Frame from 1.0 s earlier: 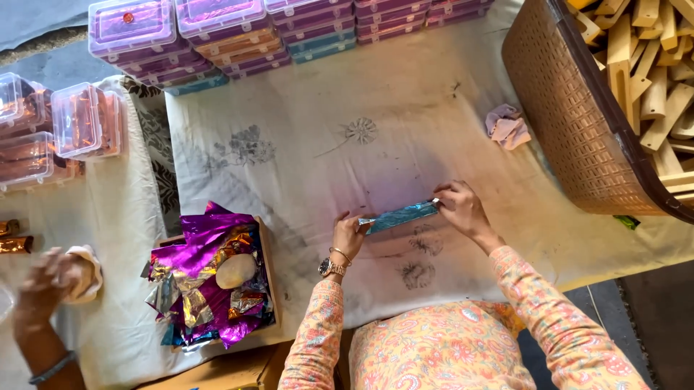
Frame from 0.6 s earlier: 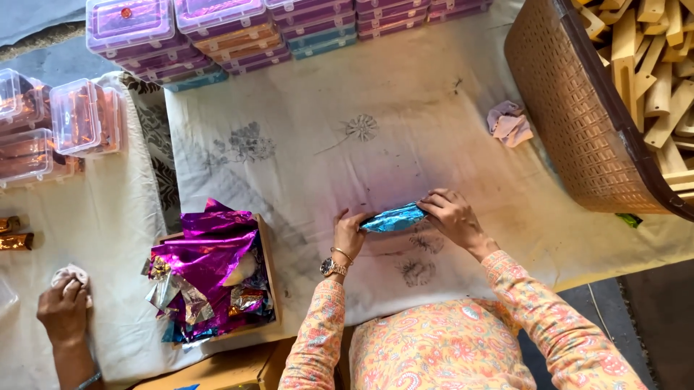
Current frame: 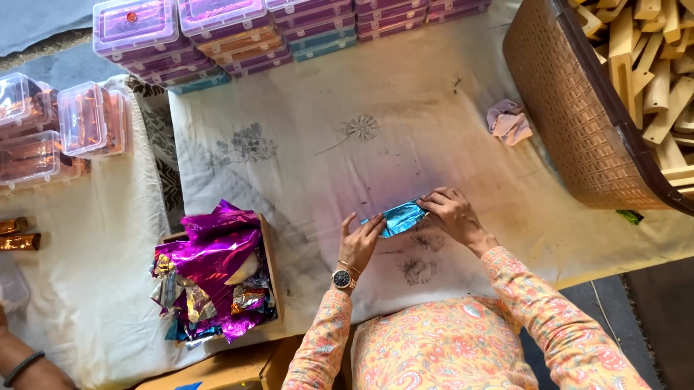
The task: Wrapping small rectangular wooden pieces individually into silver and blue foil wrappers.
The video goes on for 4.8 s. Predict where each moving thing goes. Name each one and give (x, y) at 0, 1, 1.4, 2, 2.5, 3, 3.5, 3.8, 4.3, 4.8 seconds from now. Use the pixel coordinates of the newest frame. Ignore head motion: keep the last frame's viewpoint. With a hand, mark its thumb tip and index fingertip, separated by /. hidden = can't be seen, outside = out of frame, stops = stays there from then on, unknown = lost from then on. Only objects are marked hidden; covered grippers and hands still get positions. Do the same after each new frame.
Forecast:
left hand: (379, 235)/(384, 219) (372, 226)/(379, 215) (380, 234)/(378, 220) (374, 226)/(376, 219) (374, 226)/(375, 219) (371, 227)/(373, 220) stops
right hand: (428, 213)/(420, 201) (422, 220)/(419, 204) (425, 217)/(418, 204) (421, 213)/(423, 202) (424, 206)/(427, 188) (433, 201)/(423, 198) (442, 185)/(439, 180) (436, 201)/(433, 189) (421, 205)/(426, 177) (418, 216)/(410, 200)

